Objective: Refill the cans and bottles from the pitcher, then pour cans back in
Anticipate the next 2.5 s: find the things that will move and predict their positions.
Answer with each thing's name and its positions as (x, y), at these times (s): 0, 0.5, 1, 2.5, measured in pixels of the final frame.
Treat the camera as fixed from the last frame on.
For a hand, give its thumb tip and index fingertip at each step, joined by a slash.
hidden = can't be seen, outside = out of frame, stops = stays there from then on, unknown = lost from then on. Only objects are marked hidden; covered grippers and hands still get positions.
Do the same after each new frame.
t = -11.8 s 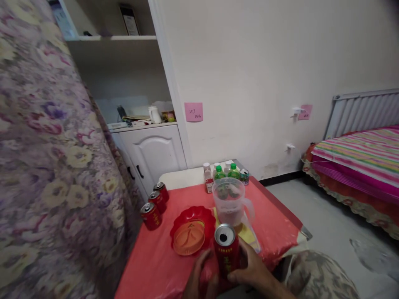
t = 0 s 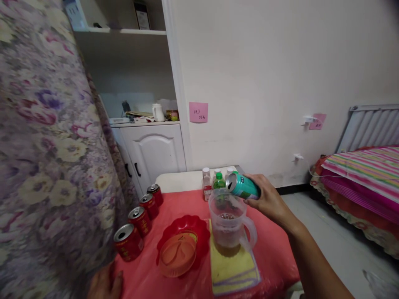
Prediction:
left hand: (119, 269)/(115, 261) (119, 270)/(115, 263) (119, 270)/(114, 263) (119, 275)/(122, 267)

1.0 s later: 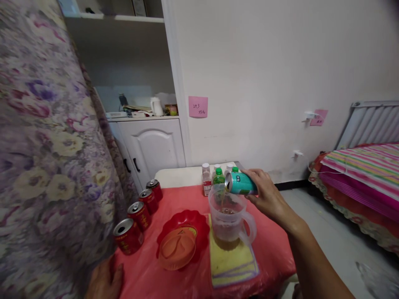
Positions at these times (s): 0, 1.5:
left hand: (119, 263)/(114, 256) (119, 267)/(121, 260)

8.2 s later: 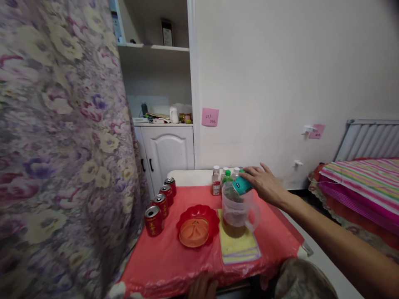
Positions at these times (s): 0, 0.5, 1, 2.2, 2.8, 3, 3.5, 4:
teal drink can: (242, 184) (243, 201) (212, 263) (144, 249) (144, 248) (145, 248) stops
right hand: (259, 181)/(239, 175) (245, 219)/(243, 191) (213, 289)/(210, 250) (218, 296)/(208, 270) outside/(207, 274) (220, 298)/(208, 273) outside/(207, 275) (220, 272)/(215, 257)

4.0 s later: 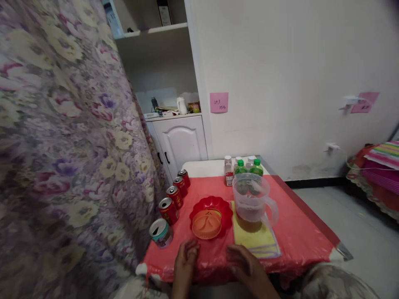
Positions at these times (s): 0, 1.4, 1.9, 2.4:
red scalloped bowl with orange lid: (210, 218) (209, 211) (206, 206) (208, 205)
left hand: (196, 246)/(193, 241) (193, 218)/(194, 223) (192, 209)/(195, 215) (196, 235)/(196, 232)

